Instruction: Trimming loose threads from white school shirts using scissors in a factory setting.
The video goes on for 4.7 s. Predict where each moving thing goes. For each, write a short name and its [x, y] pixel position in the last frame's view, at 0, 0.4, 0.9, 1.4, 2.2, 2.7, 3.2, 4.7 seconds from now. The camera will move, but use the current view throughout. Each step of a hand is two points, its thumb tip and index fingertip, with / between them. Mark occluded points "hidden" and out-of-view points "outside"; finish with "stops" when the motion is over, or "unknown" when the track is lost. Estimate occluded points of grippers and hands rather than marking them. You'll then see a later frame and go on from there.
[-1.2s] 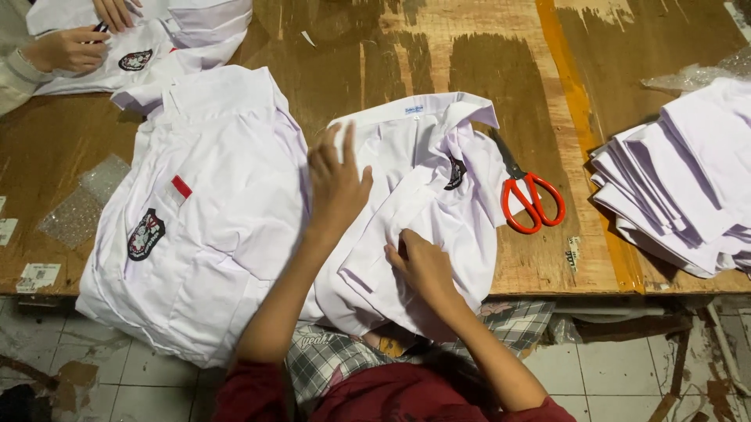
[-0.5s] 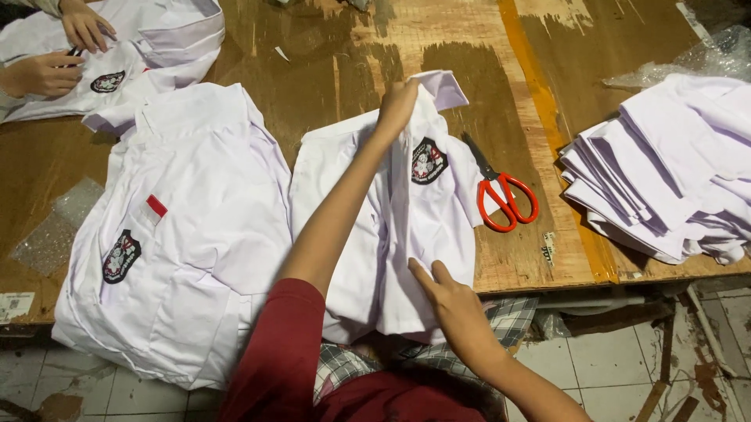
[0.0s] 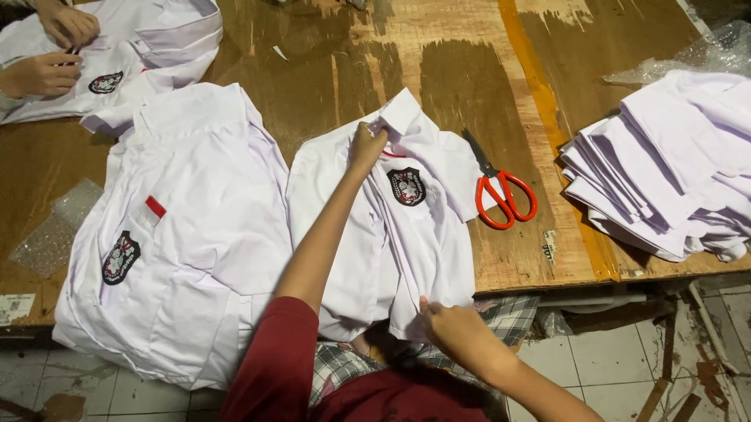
white school shirt with badge: [387, 223] [387, 223] [383, 222] [379, 213] [385, 214] [410, 197] [400, 214] [389, 224]
left hand: [384, 130]/[376, 129] [389, 116]/[375, 122] [376, 114]/[379, 121] [360, 102]/[382, 102] [350, 53]/[343, 67] [405, 37]/[415, 51] [396, 73]/[399, 88] [404, 77]/[373, 75]
right hand: [441, 323]/[421, 300] [492, 195]/[512, 185] [489, 196]/[509, 191] [497, 189]/[513, 187] [430, 271]/[445, 281] [453, 284]/[468, 299] [475, 324]/[453, 330] [495, 254]/[496, 264]

